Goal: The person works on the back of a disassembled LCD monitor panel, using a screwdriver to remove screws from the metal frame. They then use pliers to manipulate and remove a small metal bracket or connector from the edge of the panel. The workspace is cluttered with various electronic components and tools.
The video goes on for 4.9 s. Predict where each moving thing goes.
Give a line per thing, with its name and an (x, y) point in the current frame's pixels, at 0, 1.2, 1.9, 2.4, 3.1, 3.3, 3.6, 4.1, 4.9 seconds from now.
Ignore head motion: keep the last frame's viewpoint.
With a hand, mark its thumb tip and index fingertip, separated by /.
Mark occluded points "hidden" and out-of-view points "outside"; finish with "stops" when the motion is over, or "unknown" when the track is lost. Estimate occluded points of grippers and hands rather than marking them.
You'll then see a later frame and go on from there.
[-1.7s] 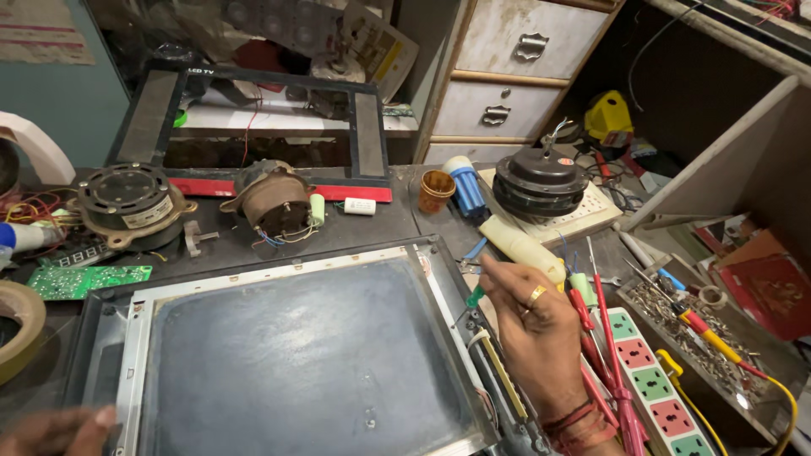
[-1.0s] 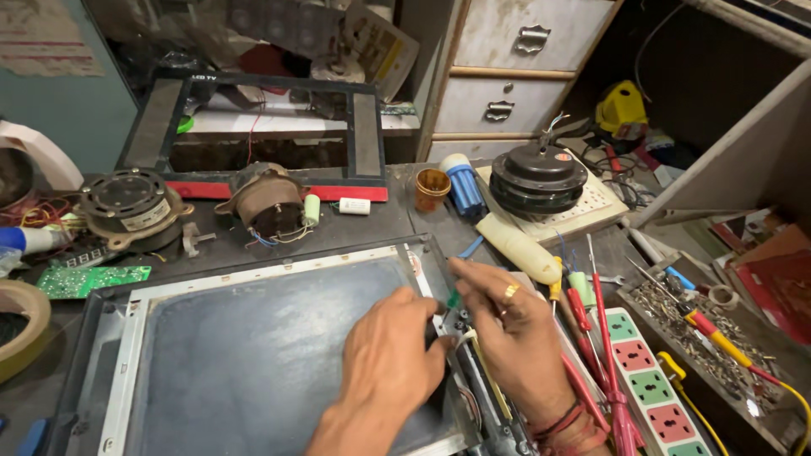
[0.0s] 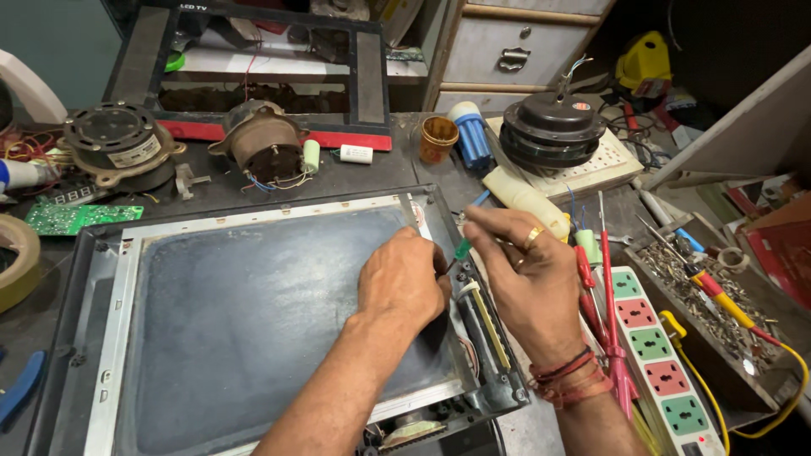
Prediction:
green-handled screwdriver: (461, 251) (548, 229) (498, 240) (489, 247) (419, 267) (246, 280) outside outside outside
left hand: (443, 285)/(438, 273) (447, 264)/(430, 262) outside outside (17, 380)/(15, 372) (60, 391)/(41, 364) (41, 394)/(30, 353) (36, 381)/(45, 346) (45, 371)/(49, 340)
right hand: (470, 235)/(468, 214) (580, 203)/(579, 177) (518, 205)/(524, 188) (506, 211)/(512, 192) (437, 229)/(446, 218) (265, 254)/(269, 227) outside outside outside

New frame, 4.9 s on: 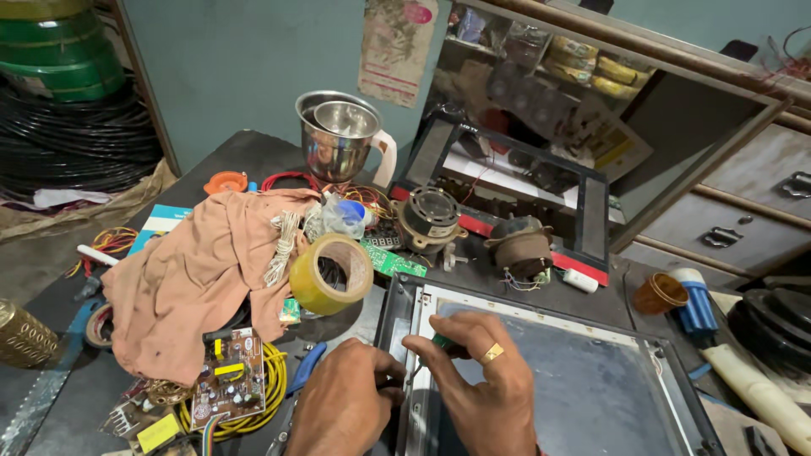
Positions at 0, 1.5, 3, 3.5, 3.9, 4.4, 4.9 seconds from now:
green-handled screwdriver: (440, 341) (426, 346) (418, 354) (426, 358) (421, 356) (421, 359) (414, 355)
left hand: (392, 395)/(395, 369) (403, 381)/(400, 373) (393, 394)/(395, 374) (390, 398)/(399, 382) (387, 390)/(394, 380) stops
right hand: (412, 346)/(437, 320) (422, 324)/(432, 302) (435, 347)/(423, 319) (431, 342)/(429, 321) (428, 349)/(419, 326) (428, 346)/(420, 321) (423, 343)/(417, 324)

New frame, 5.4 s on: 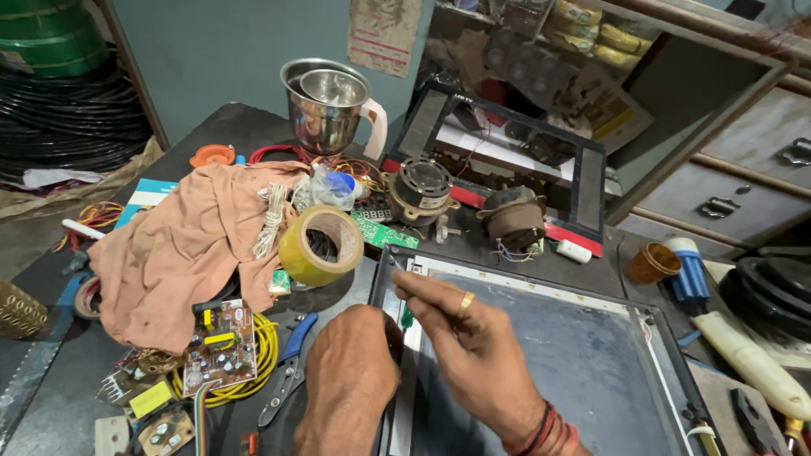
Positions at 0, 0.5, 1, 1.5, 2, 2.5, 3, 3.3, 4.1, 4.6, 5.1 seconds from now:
green-handled screwdriver: (407, 317) (562, 349) (715, 443) outside (705, 449) (696, 445) (719, 452) (732, 455) (736, 445) (748, 432) hidden
left hand: (382, 350)/(389, 343) (387, 352)/(392, 347) (401, 355)/(396, 343) (387, 319)/(364, 327) (312, 344)/(303, 334) (318, 344)/(306, 328) (410, 330)/(395, 330) (406, 329)/(391, 327) (412, 308)/(365, 324) (411, 303)/(395, 323) (418, 306)/(406, 327)
right hand: (416, 311)/(404, 286) (585, 342)/(577, 317) (741, 413)/(737, 390) (763, 410)/(767, 396) (712, 406)/(721, 390) (697, 402)/(709, 388) (704, 422)/(701, 433) (707, 417)/(712, 431) (706, 412)/(711, 430) (712, 406)/(696, 423) (742, 419)/(715, 417)

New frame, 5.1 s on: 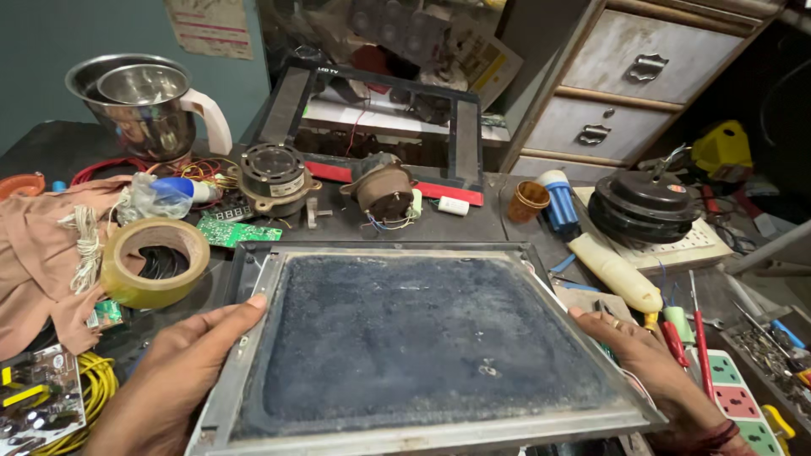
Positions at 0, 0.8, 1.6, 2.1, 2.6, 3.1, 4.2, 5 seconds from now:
green-handled screwdriver: hidden hidden hidden (660, 335) (670, 321) (665, 332) (654, 300) (567, 258)
metal-framed LCD panel: (412, 329) (404, 330) (419, 315) (430, 297) (447, 277) (458, 270) (429, 272) (403, 271)
left hand: (253, 306)/(259, 328) (225, 308)/(256, 298) (237, 352)/(255, 291) (248, 299)/(244, 268) (252, 291)/(239, 278) (258, 285)/(243, 275) (249, 270)/(254, 277) (267, 245)/(260, 254)
right hand: (589, 323)/(575, 327) (574, 375)/(562, 328) (624, 346)/(603, 340) (620, 332)/(615, 328) (638, 317)/(648, 321) (622, 305)/(608, 308) (623, 261)/(607, 283) (541, 234)/(536, 259)

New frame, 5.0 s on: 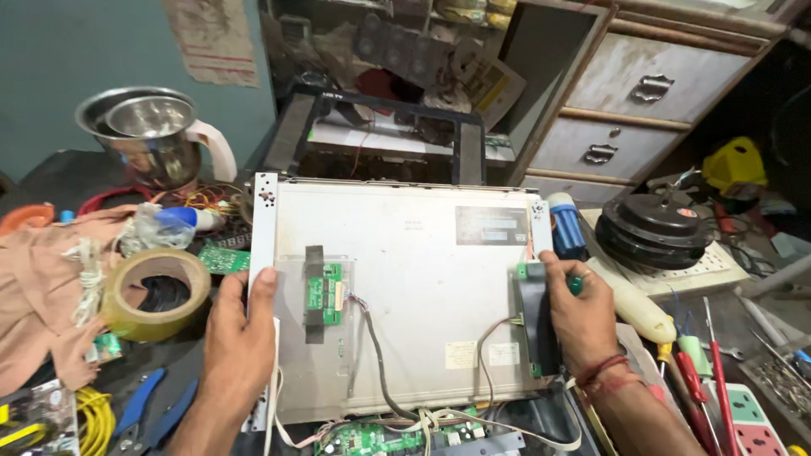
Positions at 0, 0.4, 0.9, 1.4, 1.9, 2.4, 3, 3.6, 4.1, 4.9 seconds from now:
green-handled screwdriver: (574, 284) (585, 279) (643, 299) (522, 384) (443, 439) (464, 451) stops
metal-framed LCD panel: (405, 298) (407, 289) (416, 289) (423, 290) (418, 292) (419, 286) stops
dark display cable with white connector: (376, 347) (376, 347) (376, 347) (376, 347) (376, 347) (376, 347) (350, 316) (352, 314) (399, 357) (392, 387)
left hand: (267, 273)/(262, 282) (256, 272)/(265, 280) (235, 290)/(254, 288) (241, 268)/(266, 275) (245, 259)/(258, 265) (260, 262)/(278, 279) (260, 265)/(277, 279) stops
right hand: (546, 257)/(542, 283) (557, 250)/(553, 276) (606, 267)/(592, 278) (635, 285)/(626, 290) (465, 444)/(445, 412) (387, 346)/(394, 314) (356, 323)/(361, 311) (360, 321)/(363, 313) (389, 293)/(392, 282) (375, 333)/(373, 323)

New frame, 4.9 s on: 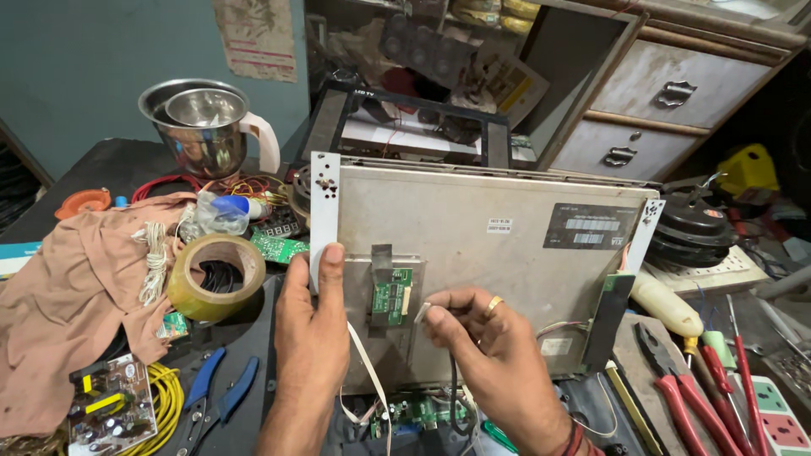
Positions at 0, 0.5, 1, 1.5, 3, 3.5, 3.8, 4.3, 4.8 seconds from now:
metal-framed LCD panel: (479, 274) (471, 287) (453, 286) (446, 281) (438, 281) (458, 283) (451, 274) (442, 301) (443, 324)
dark display cable with white connector: (454, 370) hidden hidden hidden hidden (494, 370) stops
left hand: (332, 248)/(335, 268) (335, 258)/(336, 270) (320, 259)/(316, 263) (315, 262)/(309, 263) (319, 256)/(311, 263) (329, 256)/(326, 278) (314, 249)/(328, 264) (315, 267)/(319, 280) (328, 265)/(321, 287)
right hand: (436, 319)/(430, 311) (549, 367)/(540, 355) (666, 320)/(670, 330) (594, 309)/(623, 264) (645, 352)/(631, 316) (636, 323)/(620, 315) (631, 316)/(605, 316) (611, 318)/(592, 325) (589, 333)/(585, 342)

